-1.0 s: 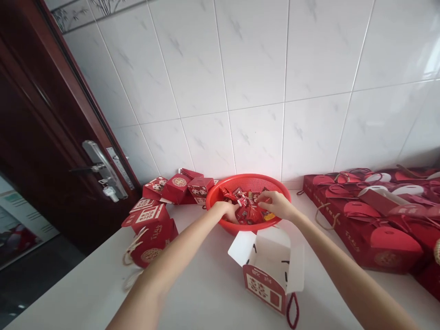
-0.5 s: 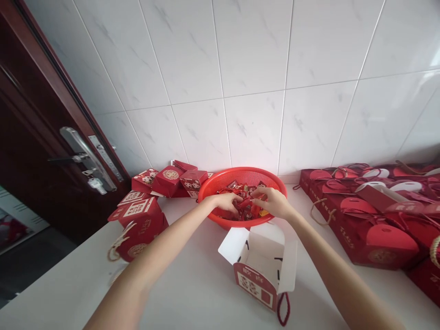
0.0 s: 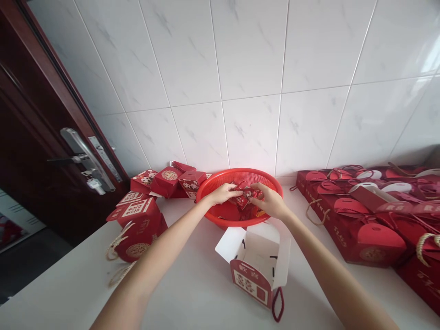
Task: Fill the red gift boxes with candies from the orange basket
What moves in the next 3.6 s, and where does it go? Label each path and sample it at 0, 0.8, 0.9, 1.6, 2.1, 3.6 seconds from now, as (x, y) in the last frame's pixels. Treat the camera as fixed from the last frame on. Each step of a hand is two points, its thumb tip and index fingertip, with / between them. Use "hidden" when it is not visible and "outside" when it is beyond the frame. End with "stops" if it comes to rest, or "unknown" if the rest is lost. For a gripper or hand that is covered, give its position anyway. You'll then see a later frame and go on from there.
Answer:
red snack packet: (243, 196) (243, 187) (241, 187) (238, 202) hidden hidden
small red and white wrapped candy: hidden hidden hidden (248, 192) (257, 181) (262, 180)
left hand: (247, 194)/(241, 197) (240, 181)/(234, 189) (240, 178)/(233, 188) (247, 182)/(249, 181) (241, 211)/(252, 210) (237, 177)/(241, 176)
right hand: (250, 198)/(249, 189) (251, 203)/(255, 202) (249, 200)/(253, 198) (246, 194)/(249, 193) (258, 188)/(261, 184) (258, 183)/(261, 182)

